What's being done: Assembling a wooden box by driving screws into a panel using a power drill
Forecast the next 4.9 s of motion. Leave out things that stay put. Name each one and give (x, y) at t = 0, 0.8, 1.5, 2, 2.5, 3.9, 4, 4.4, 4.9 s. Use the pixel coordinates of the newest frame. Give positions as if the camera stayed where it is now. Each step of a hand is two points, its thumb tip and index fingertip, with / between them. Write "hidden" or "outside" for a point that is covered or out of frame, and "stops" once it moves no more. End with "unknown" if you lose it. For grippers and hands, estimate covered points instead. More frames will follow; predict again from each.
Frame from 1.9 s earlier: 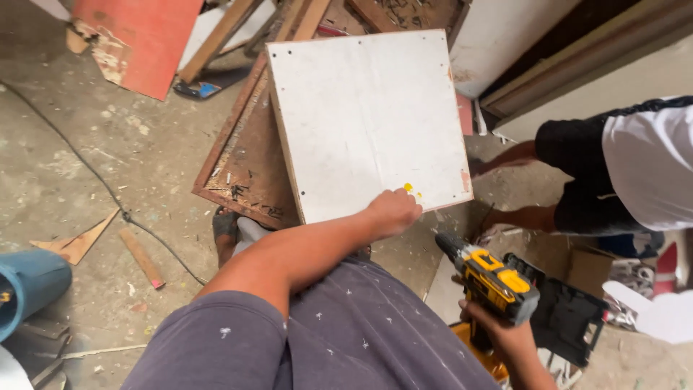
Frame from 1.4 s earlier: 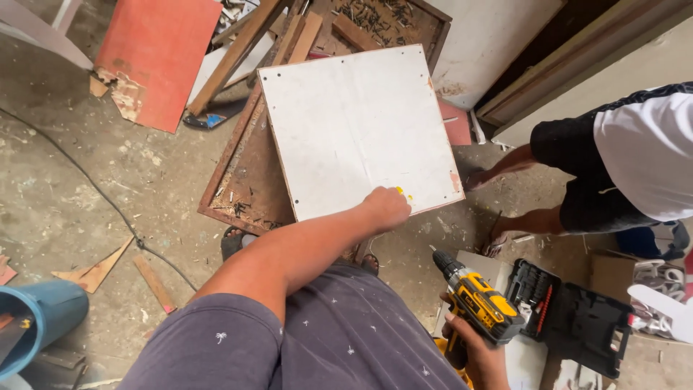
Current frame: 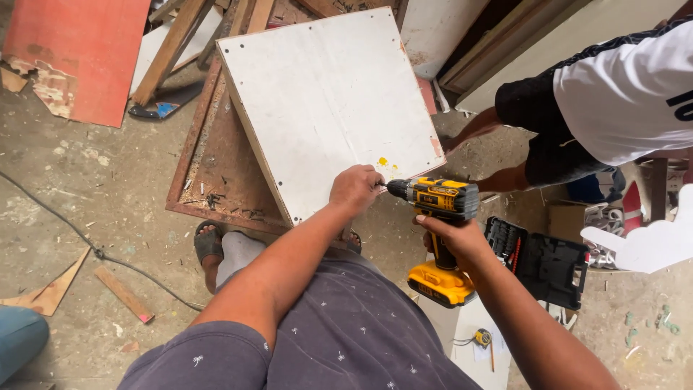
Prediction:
yellow and black cordless drill: (442, 214) (437, 191) (485, 224) (477, 234) (477, 241) (440, 226) (420, 223) (390, 222) (375, 226)
left hand: (377, 188)/(380, 185) (381, 189)/(380, 186) (383, 183)/(379, 191) (385, 174)/(379, 194) (371, 189)/(370, 198) (275, 187)/(273, 207) (300, 211)/(281, 224) (320, 220)/(295, 227) (322, 219)/(296, 227)
right hand: (416, 219)/(424, 218) (417, 206)/(421, 206) (460, 235)/(459, 220) (452, 240)/(452, 230) (453, 246)/(453, 235) (420, 238)/(419, 229) (393, 235)/(402, 247) (372, 244)/(374, 249) (362, 249)/(360, 247)

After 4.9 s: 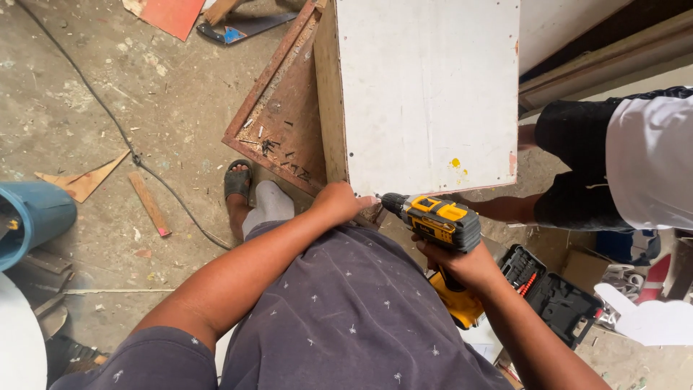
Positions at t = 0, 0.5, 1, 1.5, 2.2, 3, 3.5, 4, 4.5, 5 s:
yellow and black cordless drill: (439, 227) (442, 224) (439, 223) (429, 212) (428, 210) (470, 226) (487, 259) (478, 269) (494, 265) (468, 219)
small black screw: (376, 196) (376, 196) (376, 196) (376, 196) (376, 196) (376, 196) (349, 172) (322, 149) (295, 125) hidden
left hand: (379, 200)/(346, 199) (378, 201)/(345, 199) (378, 200)/(346, 199) (374, 198)/(346, 197) (378, 203)/(350, 199) (358, 194)/(355, 184) (368, 197)/(369, 203) (365, 195)/(366, 201) (307, 143)/(301, 146) outside
right hand: (419, 246)/(416, 243) (417, 242)/(416, 242) (411, 241)/(412, 243) (415, 233)/(417, 229) (411, 229)/(425, 224) (450, 259)/(455, 248) (458, 278)/(464, 255) (448, 285)/(453, 257) (454, 272)/(461, 262) (459, 225)/(460, 201)

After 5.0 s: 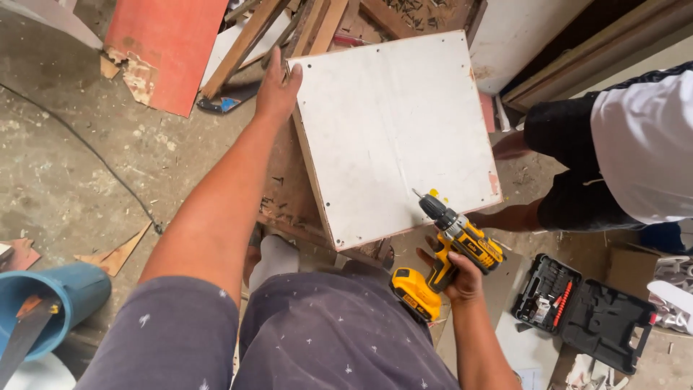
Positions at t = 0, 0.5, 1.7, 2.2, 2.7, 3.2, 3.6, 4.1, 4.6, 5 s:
yellow and black cordless drill: (457, 247) (493, 215) (491, 307) (489, 299) (480, 279) (475, 266) (480, 266) (482, 269) (499, 295) (520, 323)
wooden box with white panel: (394, 139) (396, 134) (390, 139) (387, 142) (386, 146) (385, 149) (383, 146) (383, 145) (392, 139) (395, 138)
small black screw: (340, 242) (340, 242) (340, 242) (340, 242) hidden hidden hidden (424, 250) (429, 255) hidden
left hand: (301, 67)/(275, 49) (291, 76)/(286, 74) (417, 258)/(429, 243) (419, 256)/(430, 238) (418, 258)/(430, 232) (420, 262)/(430, 246) (421, 262)/(429, 242) (424, 261)/(426, 251) (429, 256)/(431, 251) (430, 251)/(425, 252)
right hand: (448, 255)/(447, 229) (480, 225)/(478, 193) (461, 312)/(464, 321) (466, 310)/(467, 314) (461, 299)/(472, 304) (461, 288)/(471, 303) (469, 290)/(481, 306) (468, 291)/(485, 311) (479, 320)/(488, 316) (495, 335)/(501, 330)

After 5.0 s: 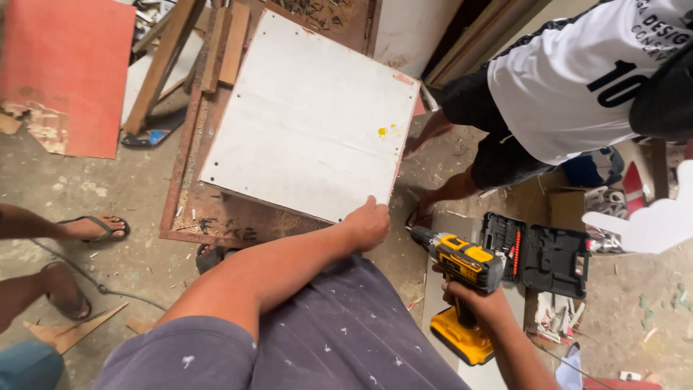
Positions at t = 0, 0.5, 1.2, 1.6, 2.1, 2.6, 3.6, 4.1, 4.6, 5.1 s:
yellow and black cordless drill: (463, 271) (451, 276) (458, 281) (458, 290) (406, 254) (390, 249) (386, 222) (383, 240) (371, 232) (374, 226)
wooden box with white panel: (312, 122) (312, 122) (312, 122) (312, 122) (312, 122) (312, 135) (310, 139) stops
left hand: (379, 231)/(376, 232) (368, 230)/(369, 238) (370, 220)/(367, 232) (224, 247)/(221, 242) (278, 214)/(278, 212) (338, 228)/(340, 214) (341, 227)/(342, 213) (343, 228)/(342, 214) (341, 229)/(342, 222) (345, 229)/(345, 217)
right hand: (445, 287)/(450, 282) (432, 289)/(431, 270) (434, 290)/(436, 269) (436, 300)/(436, 280) (379, 262)/(389, 278) (361, 261)/(375, 281) (364, 241)/(375, 240) (375, 262)/(377, 241) (362, 255)/(368, 234) (361, 252)/(369, 240)

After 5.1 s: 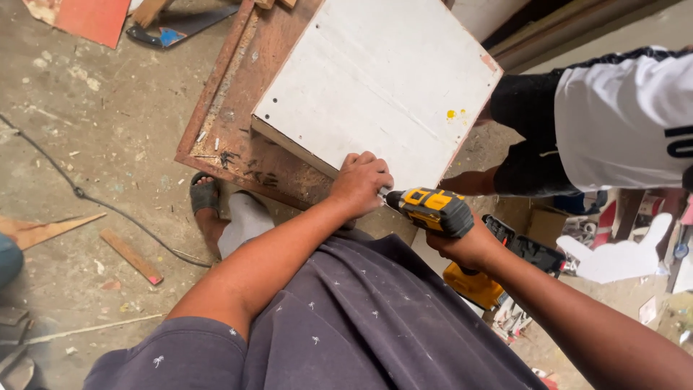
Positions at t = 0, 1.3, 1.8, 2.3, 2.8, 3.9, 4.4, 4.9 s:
yellow and black cordless drill: (436, 214) (474, 234) (472, 258) (469, 250) (454, 239) (440, 212) (454, 218) (444, 217)
left hand: (382, 203)/(387, 191) (385, 198)/(385, 195) (385, 192)/(376, 201) (379, 204)/(377, 193) (380, 200)/(378, 196) (389, 200)/(382, 195) (384, 199)/(387, 189) (384, 199)/(381, 196)
right hand: (418, 237)/(424, 226) (457, 268)/(460, 252) (449, 275)/(449, 265) (439, 269)/(441, 279) (420, 257)/(426, 268) (412, 231)/(423, 240) (422, 236)/(433, 240) (416, 240)/(428, 246)

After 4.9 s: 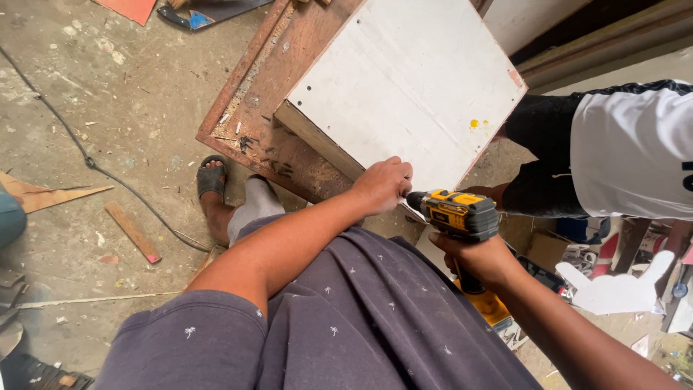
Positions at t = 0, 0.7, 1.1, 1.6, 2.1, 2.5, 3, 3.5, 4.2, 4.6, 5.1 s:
yellow and black cordless drill: (458, 220) (457, 222) (467, 234) (468, 241) (466, 233) (457, 232) (460, 231) (431, 251) (444, 224) (441, 220) (452, 217)
right hand: (428, 239)/(440, 247) (432, 245)/(438, 259) (436, 254)/(440, 261) (430, 256)/(434, 262) (432, 250)/(435, 258) (427, 252)/(432, 257) (430, 260)/(432, 244) (427, 270)/(434, 218) (463, 244)/(433, 191) (457, 245)/(433, 192) (460, 235)/(440, 189)

